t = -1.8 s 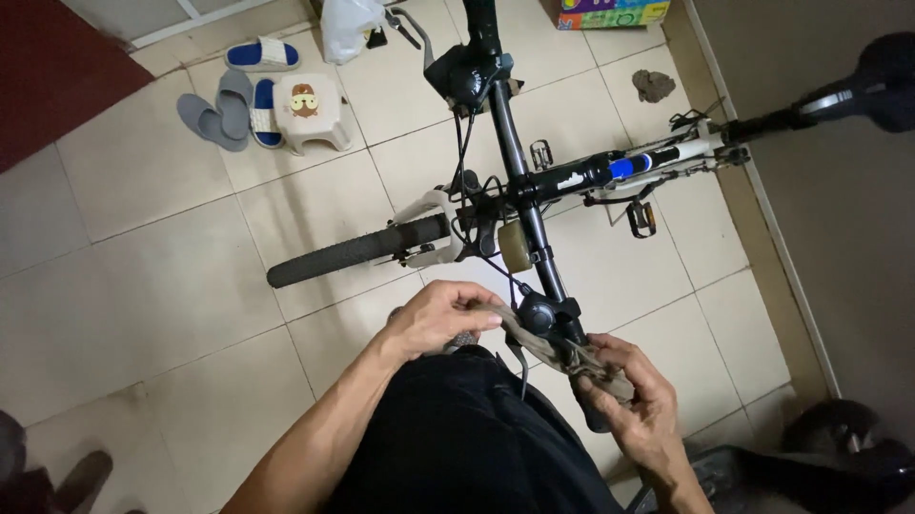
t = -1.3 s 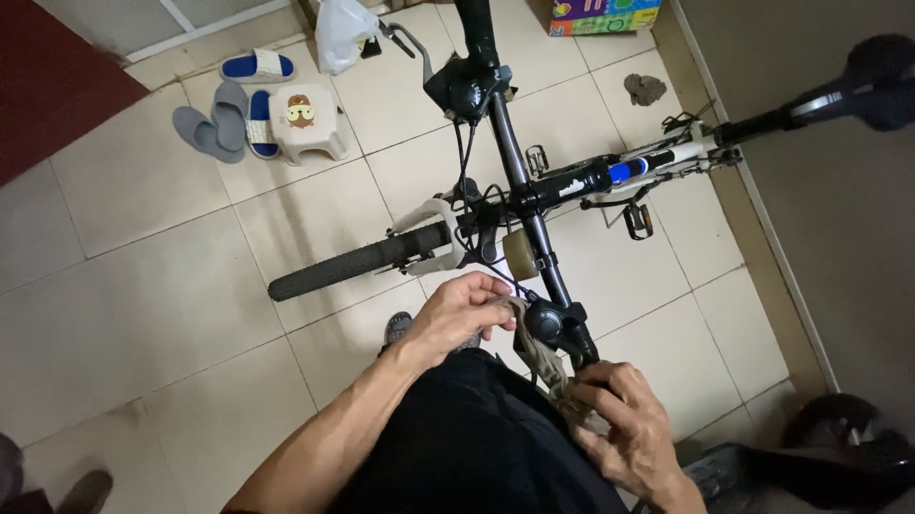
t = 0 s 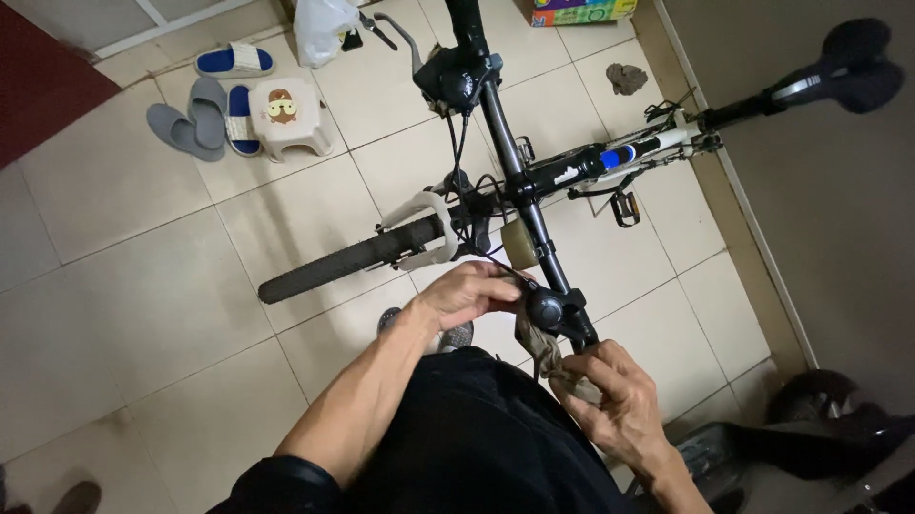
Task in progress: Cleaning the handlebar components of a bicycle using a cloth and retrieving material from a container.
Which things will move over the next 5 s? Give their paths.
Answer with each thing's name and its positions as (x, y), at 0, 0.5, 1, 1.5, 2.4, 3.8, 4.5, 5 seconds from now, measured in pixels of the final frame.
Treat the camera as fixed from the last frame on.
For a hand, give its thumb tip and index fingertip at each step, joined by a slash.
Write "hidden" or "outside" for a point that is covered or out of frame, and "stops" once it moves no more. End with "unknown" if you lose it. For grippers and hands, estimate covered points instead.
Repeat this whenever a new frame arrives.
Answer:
left hand: (515, 296)/(515, 291) (526, 306)/(530, 298) (521, 316)/(533, 314) (521, 311)/(529, 312) (527, 309)/(528, 310) (488, 264)/(491, 256) (526, 322)/(509, 295) (485, 421)/(504, 420)
right hand: (556, 386)/(559, 372) (554, 385)/(558, 369) (585, 411)/(569, 398) (593, 426)/(582, 419) (611, 416)/(600, 423) (562, 386)/(553, 358) (576, 409)/(564, 401) (586, 403)/(572, 391)

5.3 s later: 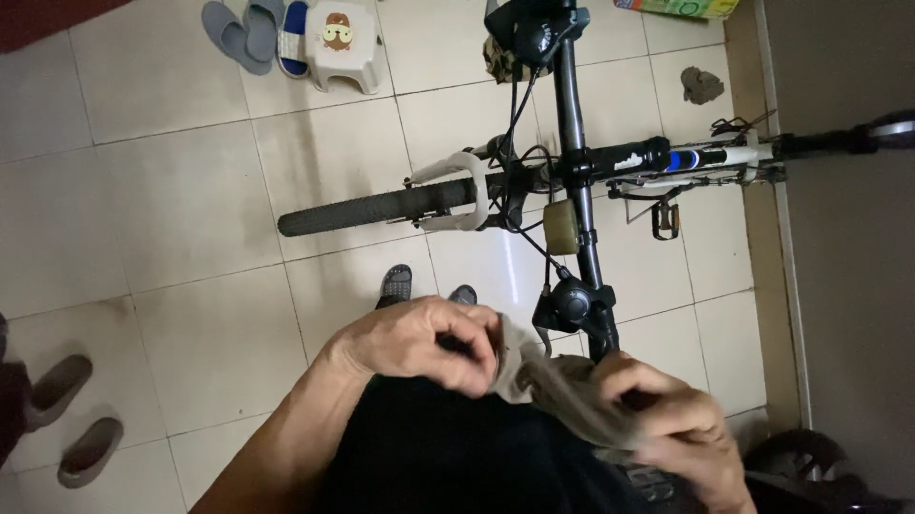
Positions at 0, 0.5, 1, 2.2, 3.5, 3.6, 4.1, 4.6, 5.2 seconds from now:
grey-brown cleaning cloth: (558, 388) (660, 321) (601, 364) (631, 365) (573, 343) (573, 343) (581, 333) (579, 348) (572, 334)
blue, white and black bicycle: (598, 166) (593, 163) (583, 160) (577, 157) (586, 149) (585, 148) (590, 150) stops
left hand: (476, 391)/(488, 388) (547, 321)/(558, 303) (537, 312)/(548, 300) (505, 275)/(524, 272) (509, 274)/(509, 266) (509, 271)/(510, 265) (509, 251)/(513, 268) (510, 284)/(515, 277) (517, 298)/(521, 282)
right hand: (628, 442)/(628, 435) (712, 368)/(694, 368) (581, 353)/(600, 319) (694, 383)/(664, 366) (570, 328)/(568, 309) (569, 326)/(569, 308) (565, 314)/(574, 289) (556, 299)/(555, 283) (562, 307)/(551, 296)

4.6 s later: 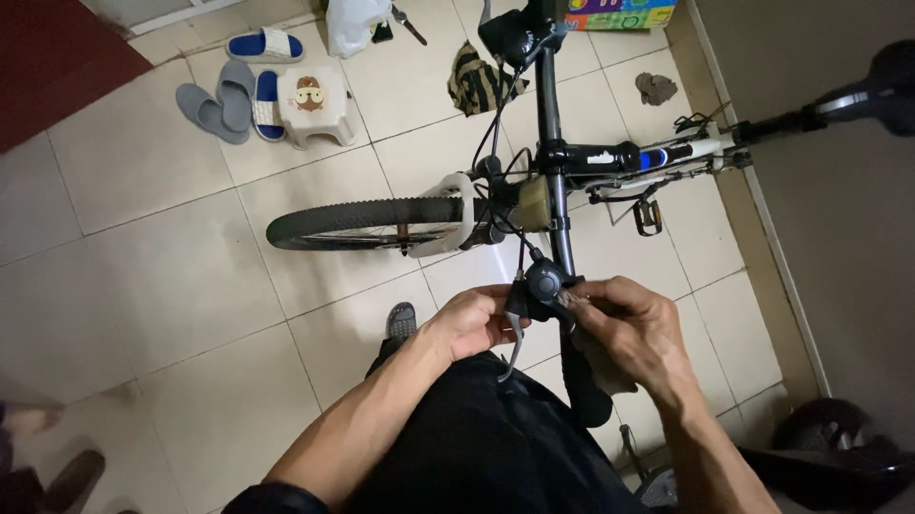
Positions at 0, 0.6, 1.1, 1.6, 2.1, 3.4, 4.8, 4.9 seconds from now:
grey-brown cleaning cloth: (598, 350) (589, 338) (688, 346) (661, 380) (608, 333) (591, 314) (580, 319) (578, 318)
left hand: (519, 301)/(522, 293) (528, 313)/(529, 297) (507, 290)/(504, 286) (557, 364)/(559, 297) (552, 334)/(551, 328) (501, 291)/(507, 283) (556, 322)/(544, 292) (551, 321)/(544, 288)
right hand: (567, 307)/(563, 292) (574, 314)/(562, 305) (740, 321)/(721, 302) (720, 369)/(704, 350) (649, 336)/(650, 297) (604, 312)/(588, 295) (571, 308)/(567, 302) (570, 306)/(564, 302)

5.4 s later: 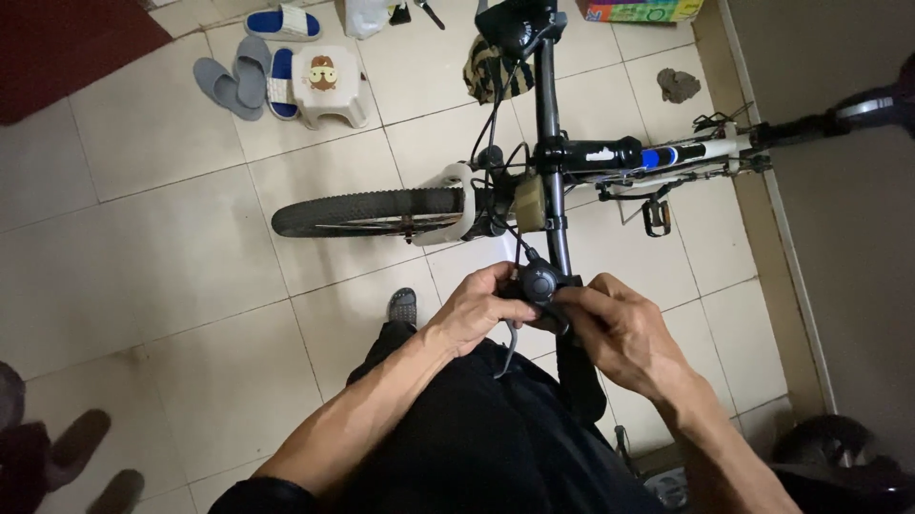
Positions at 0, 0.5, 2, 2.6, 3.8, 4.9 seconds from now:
grey-brown cleaning cloth: (569, 326) (580, 284) (534, 305) (533, 315) (523, 316) (519, 312)
blue, white and black bicycle: (575, 161) (578, 162) (578, 164) (586, 172) (571, 169) (569, 179)
left hand: (539, 316)/(535, 287) (529, 313)/(528, 278) (524, 307)/(531, 269) (536, 313)/(535, 286) (524, 279)/(519, 262) (521, 281)/(520, 282)
right hand: (571, 310)/(553, 302) (594, 299)/(596, 284) (557, 273)/(536, 260) (536, 273)/(528, 254) (532, 283)/(525, 278) (539, 287)/(533, 283)

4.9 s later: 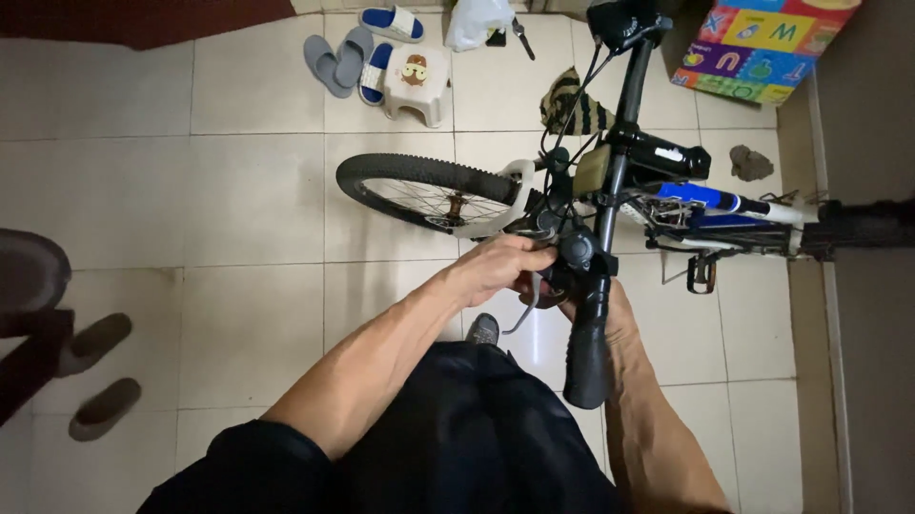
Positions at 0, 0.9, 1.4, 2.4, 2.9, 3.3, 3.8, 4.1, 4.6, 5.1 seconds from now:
grey-brown cleaning cloth: (548, 293) (557, 294) (560, 290) (615, 276) (545, 290) (548, 295) (566, 291) (566, 289) (558, 294) (557, 291)
blue, white and black bicycle: (629, 174) (647, 175) (642, 174) stops
left hand: (559, 256)/(557, 262) (566, 253)/(555, 252) (568, 256)/(557, 248) (561, 248)/(564, 244) (576, 244)/(561, 235) (572, 245)/(565, 247) stops
right hand: (573, 273)/(568, 268) (571, 267)/(570, 266) (565, 259)/(558, 254) (619, 278)/(627, 269) (564, 275)/(564, 267) (587, 278)/(583, 268) (586, 252)/(562, 248) (578, 256)/(573, 252) (591, 257)/(584, 265) (633, 228)/(570, 260)

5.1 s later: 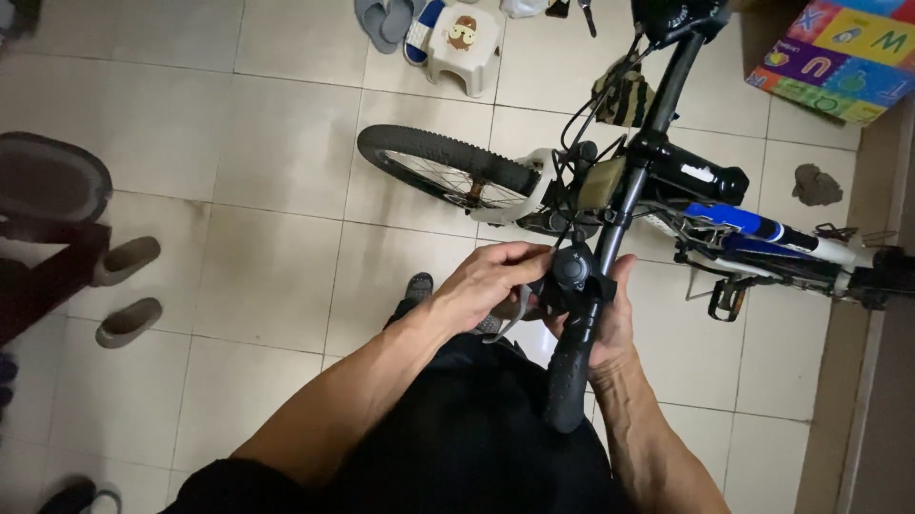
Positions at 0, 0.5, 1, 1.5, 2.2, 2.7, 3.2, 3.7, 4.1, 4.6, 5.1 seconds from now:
grey-brown cleaning cloth: (540, 304) (545, 303) (631, 267) (624, 280) (595, 287) (612, 293) (518, 321) (522, 321) (519, 335) (514, 323) (495, 339)
left hand: (559, 261)/(559, 254) (554, 261)/(557, 262) (554, 260)/(561, 260) (552, 270)/(562, 266) (548, 265)/(557, 263) (544, 263)/(551, 256) (527, 310)/(526, 308) (525, 326)/(525, 326) (537, 302)/(540, 319) (510, 331)/(507, 306) (509, 323)/(502, 350)
right hand: (637, 251)/(560, 273) (631, 246)/(591, 265) (627, 298)/(632, 312) (634, 295)/(641, 283) (598, 318)/(605, 308) (603, 313)/(601, 295) (585, 304)/(581, 297) (616, 322)/(572, 327) (593, 322)/(574, 307) stops

